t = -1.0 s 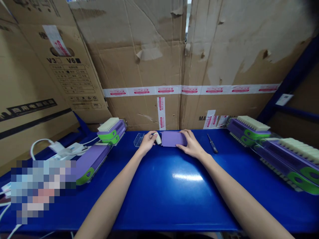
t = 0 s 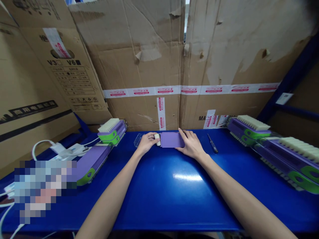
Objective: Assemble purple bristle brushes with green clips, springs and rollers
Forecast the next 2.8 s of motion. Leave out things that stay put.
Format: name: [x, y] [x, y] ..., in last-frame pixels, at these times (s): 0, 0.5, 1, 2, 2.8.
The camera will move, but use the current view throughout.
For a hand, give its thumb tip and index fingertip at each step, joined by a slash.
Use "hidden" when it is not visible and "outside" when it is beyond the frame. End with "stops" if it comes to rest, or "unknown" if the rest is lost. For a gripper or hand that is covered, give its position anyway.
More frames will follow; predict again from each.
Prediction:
left hand: [161, 139]/[158, 134] [162, 141]/[160, 134] [157, 132]/[163, 137] [158, 131]/[163, 137] [166, 137]/[164, 132]

